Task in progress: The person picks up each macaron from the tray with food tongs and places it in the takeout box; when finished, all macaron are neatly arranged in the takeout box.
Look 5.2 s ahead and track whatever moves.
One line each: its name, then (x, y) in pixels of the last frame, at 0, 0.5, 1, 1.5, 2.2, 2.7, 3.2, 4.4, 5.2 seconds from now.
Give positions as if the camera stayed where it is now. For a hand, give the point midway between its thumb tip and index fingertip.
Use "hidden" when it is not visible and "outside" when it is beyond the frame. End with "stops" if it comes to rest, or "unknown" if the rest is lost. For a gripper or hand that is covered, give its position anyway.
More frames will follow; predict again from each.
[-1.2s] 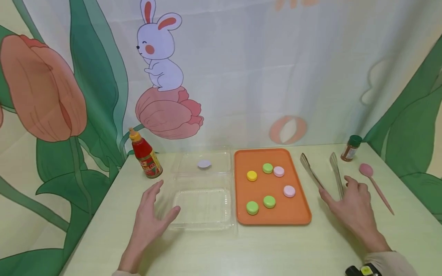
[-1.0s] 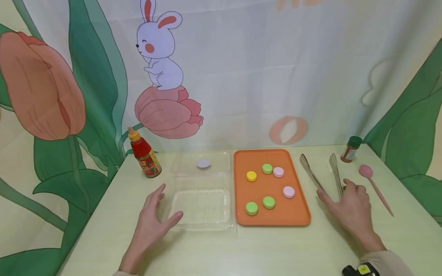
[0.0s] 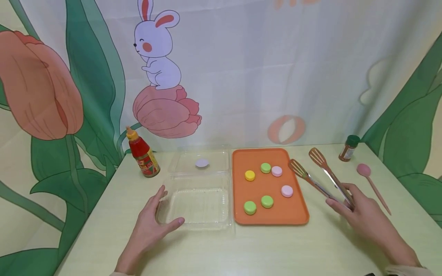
metal food tongs: (326, 183) (318, 201) (317, 205) (318, 205) (312, 195) (282, 182) (233, 182) (206, 193) (210, 185)
pink macaron: (287, 191) (287, 191) (287, 191) (288, 189) (283, 179) (254, 169) (205, 175) (184, 194) (184, 197)
right hand: (324, 189) (318, 207) (315, 210) (316, 211) (312, 204) (287, 191) (243, 187) (213, 196) (220, 190)

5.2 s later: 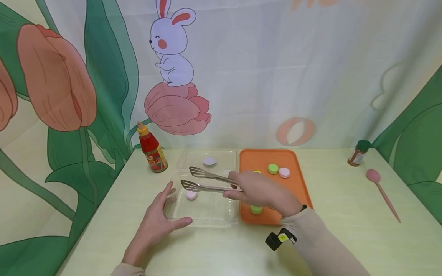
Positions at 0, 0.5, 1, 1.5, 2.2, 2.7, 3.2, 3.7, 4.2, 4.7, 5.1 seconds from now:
metal food tongs: (218, 183) (245, 165) (273, 161) (278, 170) (277, 182) (278, 183) (278, 182) (278, 175) (262, 174) (235, 185) (226, 191)
yellow macaron: (258, 173) (258, 173) (258, 173) (258, 173) (258, 173) (258, 173) (258, 175) (255, 164) (238, 162) (211, 180) (205, 189)
right hand: (229, 189) (256, 178) (279, 175) (282, 181) (280, 188) (281, 189) (281, 189) (281, 184) (269, 185) (246, 190) (237, 196)

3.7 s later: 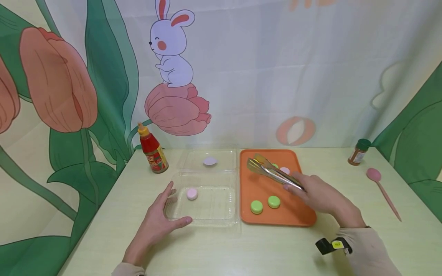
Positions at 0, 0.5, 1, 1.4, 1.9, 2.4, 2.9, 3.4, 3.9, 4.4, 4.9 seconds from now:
metal food tongs: (278, 175) (262, 173) (234, 184) (226, 191) (227, 193) (228, 193) (230, 184) (255, 168) (285, 156) (297, 164) (302, 196)
yellow macaron: (255, 163) (238, 161) (211, 180) (205, 189) (206, 192) stops
right hand: (281, 184) (269, 184) (246, 190) (237, 195) (236, 197) (237, 198) (242, 192) (266, 183) (291, 171) (303, 180) (307, 208)

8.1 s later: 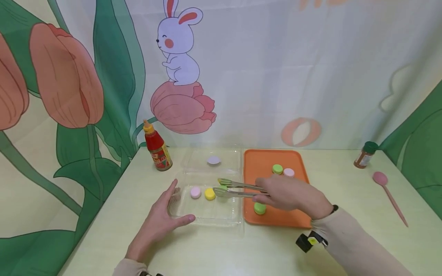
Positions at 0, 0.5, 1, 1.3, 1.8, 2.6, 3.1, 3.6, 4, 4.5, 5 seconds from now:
metal food tongs: (245, 190) (245, 191) (246, 191) (245, 182) (285, 160) (311, 187) (310, 188) (310, 188) (311, 187) (307, 182) (268, 179)
pink macaron: (289, 172) (289, 172) (289, 172) (289, 172) (289, 172) (289, 172) (289, 172) (290, 173) (290, 171) (285, 164) (241, 165)
right hand: (255, 194) (253, 196) (253, 195) (257, 190) (291, 178) (311, 196) (310, 197) (310, 198) (311, 197) (308, 193) (276, 192)

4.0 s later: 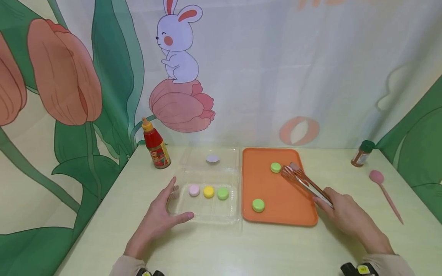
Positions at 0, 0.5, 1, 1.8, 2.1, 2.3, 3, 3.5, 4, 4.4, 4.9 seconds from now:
metal food tongs: (309, 186) (305, 180) (266, 177) (217, 202) (213, 205) (213, 206) (213, 206) (227, 186) (268, 155) (295, 154) (294, 165)
pink macaron: (289, 169) (284, 162) (240, 162) (194, 201) (191, 204) (191, 204) stops
right hand: (309, 195) (306, 191) (274, 190) (230, 206) (226, 208) (224, 208) (226, 207) (241, 195) (277, 173) (300, 172) (298, 178)

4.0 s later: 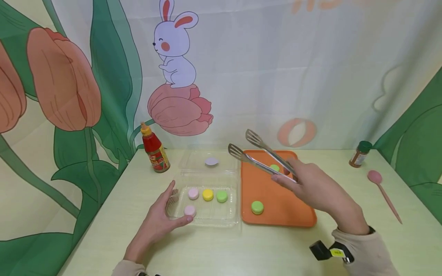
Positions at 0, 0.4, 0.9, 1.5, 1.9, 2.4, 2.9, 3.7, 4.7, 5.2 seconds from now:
metal food tongs: (265, 157) (292, 155) (292, 166) (293, 177) (293, 178) (293, 178) (286, 171) (239, 199) (227, 210) (228, 209)
green macaron: (274, 169) (274, 169) (274, 169) (274, 169) (274, 169) (275, 169) (264, 158) (215, 192) (205, 209) (205, 210)
right hand: (274, 175) (297, 173) (296, 180) (295, 189) (295, 189) (294, 189) (289, 184) (252, 205) (239, 213) (239, 212)

